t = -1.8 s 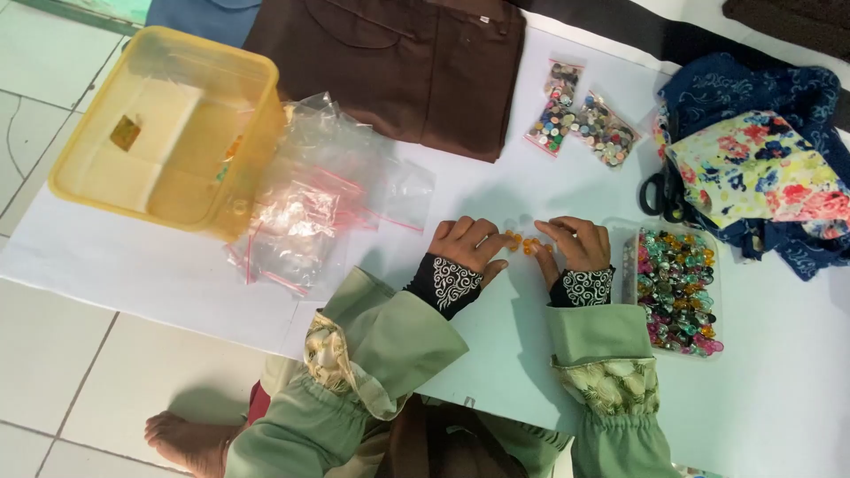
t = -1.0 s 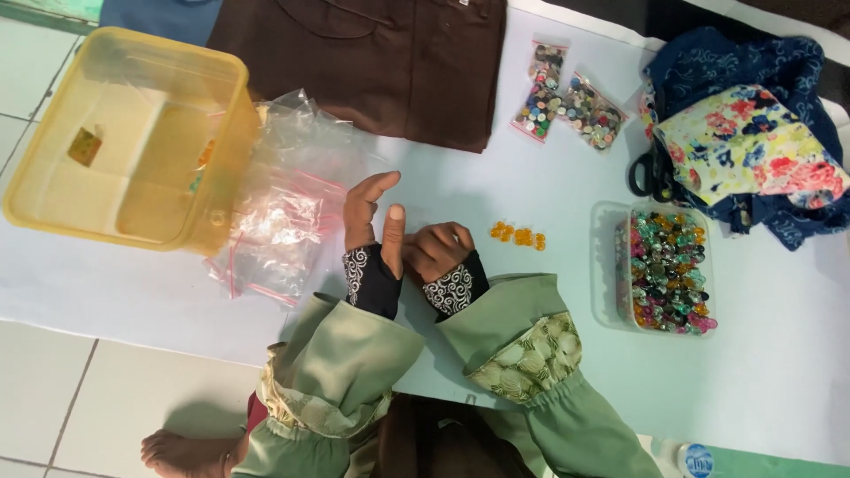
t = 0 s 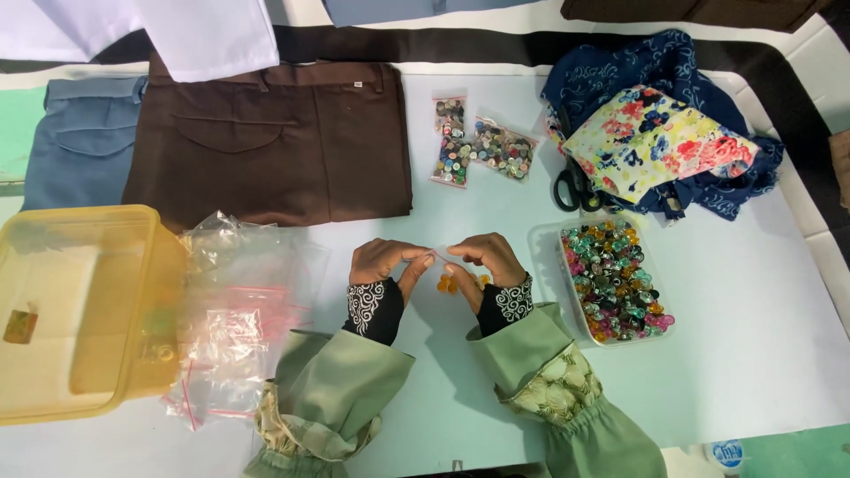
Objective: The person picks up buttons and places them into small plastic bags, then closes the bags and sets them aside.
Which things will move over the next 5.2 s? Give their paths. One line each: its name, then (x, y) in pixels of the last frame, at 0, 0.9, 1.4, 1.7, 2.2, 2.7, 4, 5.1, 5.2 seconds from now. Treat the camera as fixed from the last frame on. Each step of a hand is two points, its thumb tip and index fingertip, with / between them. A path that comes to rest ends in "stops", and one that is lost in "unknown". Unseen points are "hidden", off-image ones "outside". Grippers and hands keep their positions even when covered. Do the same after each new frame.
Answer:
small clear zip bag: (436, 258) (440, 266) (442, 258) (438, 257) (430, 248) (437, 253) (428, 262) (413, 265) (413, 265)
left hand: (433, 252)/(427, 249) (439, 275)/(430, 265) (426, 258)/(433, 250) (437, 262)/(443, 275) (420, 248)/(410, 227) (422, 246)/(412, 221) (444, 249)/(437, 239) (435, 266)/(423, 235) (433, 268)/(422, 237)
right hand: (447, 262)/(450, 247) (447, 266)/(447, 265) (449, 266)/(447, 259) (447, 270)/(445, 257) (454, 259)/(458, 247) (452, 261)/(460, 247) (434, 291)/(431, 257) (429, 292)/(431, 288) (432, 288)/(432, 284)

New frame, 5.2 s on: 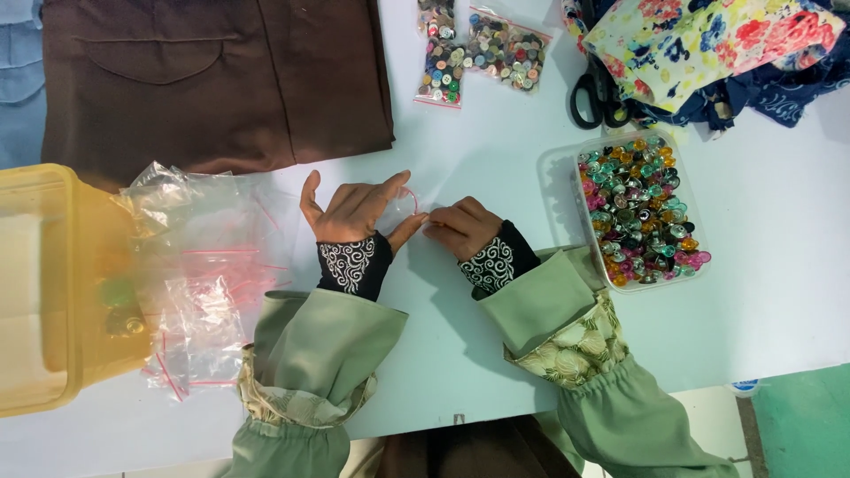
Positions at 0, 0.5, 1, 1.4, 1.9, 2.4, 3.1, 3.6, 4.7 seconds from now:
small clear zip bag: (397, 208) (396, 209) (417, 216) (414, 214) (394, 208) (418, 221) (416, 216) (402, 209) (422, 225)
bunch of orange buttons: (453, 238) (453, 238) (453, 238) (453, 238) (471, 229) (464, 226) (461, 228) (386, 227) hidden
left hand: (423, 210)/(405, 174) (423, 211)/(406, 176) (442, 225)/(429, 186) (447, 224)/(428, 179) (432, 211)/(402, 166) (454, 229)/(437, 182) (453, 235)/(430, 173) (441, 220)/(412, 168) (453, 227)/(446, 183)
right hand: (425, 229)/(425, 224) (431, 218)/(434, 218) (446, 214)/(442, 192) (451, 195)/(450, 177) (477, 220)/(472, 199) (470, 215)/(464, 203) (461, 210)/(457, 193) (451, 238)/(451, 226) (436, 237)/(436, 223)

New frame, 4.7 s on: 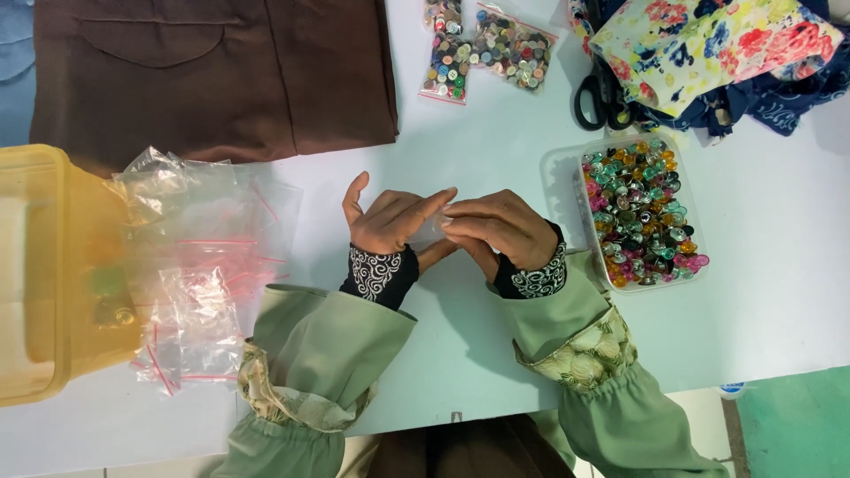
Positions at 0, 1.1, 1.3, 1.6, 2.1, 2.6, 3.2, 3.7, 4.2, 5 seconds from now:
small clear zip bag: (429, 224) (411, 209) (432, 215) (433, 217) (458, 208) (463, 205) (445, 224) (447, 219) (447, 231) (447, 216)
bunch of orange buttons: hidden (392, 226) (405, 227) (423, 228) (452, 229) (453, 222) (442, 240) (444, 243) (447, 245) (456, 233)
left hand: (460, 228)/(456, 183) (449, 211)/(416, 164) (466, 229)/(448, 175) (468, 231)/(452, 181) (439, 213)/(425, 162) (465, 247)/(457, 210) (465, 247)/(459, 232) (463, 232)/(451, 215) (443, 220)/(446, 205) (437, 211)/(453, 198)
right hand: (443, 237)/(444, 223) (456, 204)/(446, 195) (465, 212)/(462, 198) (455, 226)/(456, 210) (483, 194)/(483, 191) (481, 207)/(483, 194) (454, 225)/(463, 220) (461, 219)/(467, 213) (459, 219)/(457, 225) (476, 203)/(485, 179)

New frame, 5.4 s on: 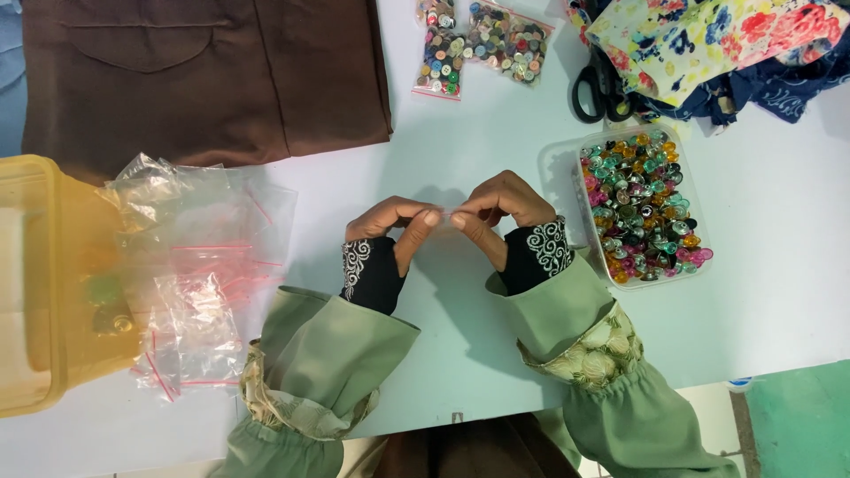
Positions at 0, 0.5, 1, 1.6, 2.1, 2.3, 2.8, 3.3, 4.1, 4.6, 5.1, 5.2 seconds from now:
small clear zip bag: (445, 219) (444, 223) (452, 217) (419, 213) outside (50, 341) (137, 300) hidden hidden hidden hidden hidden
bunch of orange buttons: (447, 234) (445, 239) (463, 242) (425, 246) outside (68, 380) (140, 328) (34, 431) hidden hidden hidden hidden
left hand: (442, 217)/(439, 213) (419, 212)/(441, 200) (461, 244)/(442, 183) (418, 246)/(389, 188) outside (17, 348)/outside (149, 305)/(113, 253) outside (671, 208)/(676, 187) (637, 205)/(651, 190) (628, 196)/(642, 175) (631, 194)/(634, 166)
right hand: (454, 216)/(460, 209) (469, 202)/(460, 206) (476, 194)/(471, 185) (449, 187)/(446, 180) outside outside outside/(107, 476) (245, 428)/(227, 433) (642, 213)/(645, 199) (736, 222)/(716, 213) (661, 200)/(679, 181) (642, 205)/(673, 189)

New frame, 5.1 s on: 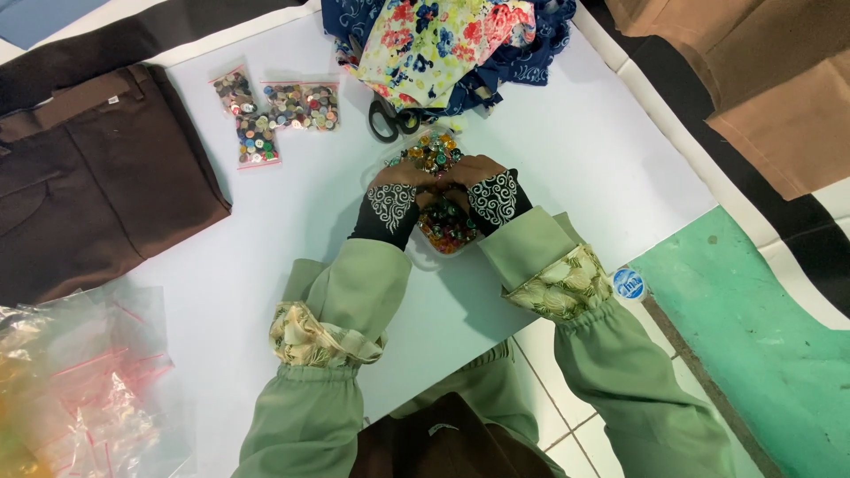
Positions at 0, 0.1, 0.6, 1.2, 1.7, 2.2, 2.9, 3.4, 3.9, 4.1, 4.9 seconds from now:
bunch of silver-grey buttons: hidden hidden hidden hidden hidden (294, 274) (272, 318) stops
left hand: (436, 196)/(436, 179) (437, 194)/(431, 176) (434, 185)/(429, 159) (435, 194)/(428, 180) (442, 194)/(424, 177) (310, 278)/(300, 262) (244, 296)/(236, 271) (425, 212)/(419, 191) (430, 210)/(424, 196) (434, 230)/(430, 210) (339, 257)/(334, 244)
right hand: (431, 182)/(441, 167) (427, 191)/(438, 172) (435, 173)/(441, 165) (463, 167)/(459, 161) (448, 180)/(439, 174) (328, 277)/(323, 270) (314, 297)/(303, 277) (419, 184)/(419, 193) (441, 181)/(437, 190) (444, 189)/(438, 182) (374, 245)/(368, 237)

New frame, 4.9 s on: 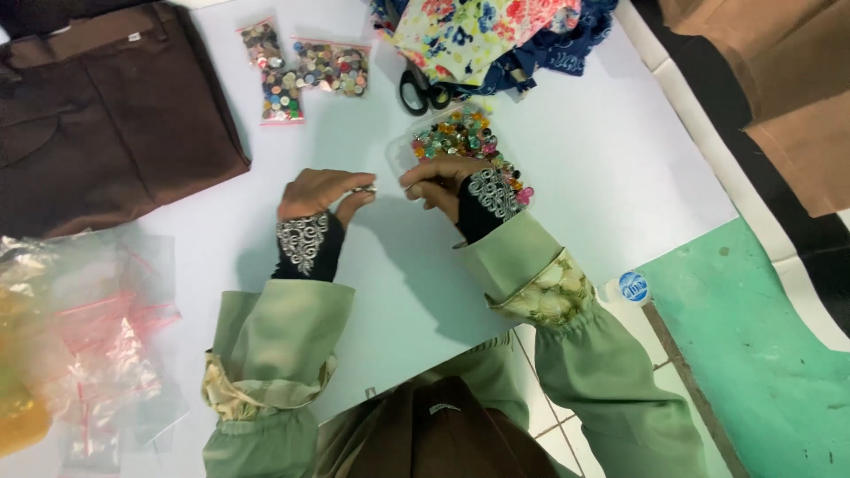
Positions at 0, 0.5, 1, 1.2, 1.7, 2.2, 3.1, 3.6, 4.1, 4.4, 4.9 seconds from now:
left hand: (377, 197)/(374, 182) (266, 254)/(274, 236) (258, 244)/(265, 220) (270, 220)/(261, 200) (487, 164)/(486, 144) (502, 155)/(487, 150) (272, 246)/(266, 241) (265, 260)/(255, 238) (294, 280)/(271, 243) (286, 268)/(273, 270) (272, 259)/(265, 261)
right hand: (413, 189)/(407, 180) (275, 260)/(260, 247) (304, 247)/(284, 229) (337, 254)/(316, 239) (492, 167)/(494, 152) (504, 165)/(499, 154) (339, 245)/(329, 236) (306, 242)/(299, 240) (311, 253)/(311, 250) (307, 252)/(304, 250) (307, 250)/(303, 243)

